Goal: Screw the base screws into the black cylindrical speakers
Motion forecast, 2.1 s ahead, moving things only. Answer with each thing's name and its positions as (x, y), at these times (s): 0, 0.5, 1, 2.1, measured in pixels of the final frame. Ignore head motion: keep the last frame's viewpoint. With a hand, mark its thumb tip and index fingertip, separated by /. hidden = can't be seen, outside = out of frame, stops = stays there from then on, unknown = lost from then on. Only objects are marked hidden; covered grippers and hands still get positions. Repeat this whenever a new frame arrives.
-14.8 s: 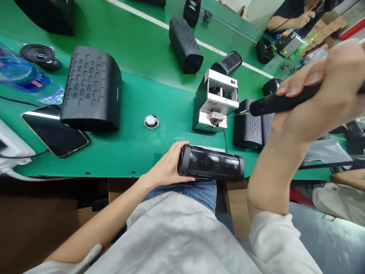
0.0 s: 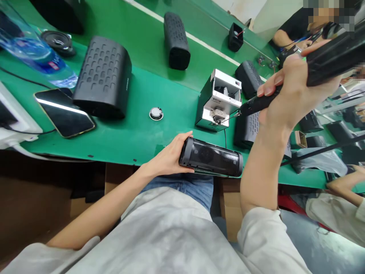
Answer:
black electric screwdriver: (305, 78) hidden hidden (334, 98)

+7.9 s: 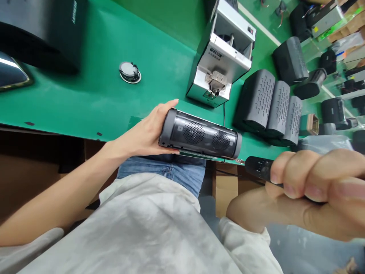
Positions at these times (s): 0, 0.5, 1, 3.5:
black electric screwdriver: (317, 185) outside hidden outside
left hand: (179, 154)/(177, 101) (178, 150)/(178, 99) (178, 150)/(178, 99) (175, 145)/(175, 103)

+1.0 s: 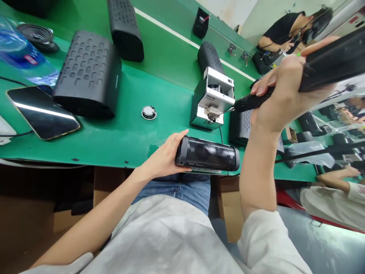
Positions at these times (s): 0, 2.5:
black electric screwdriver: (297, 80) (348, 186)
right hand: (309, 45)/(302, 51) (301, 160)/(319, 164)

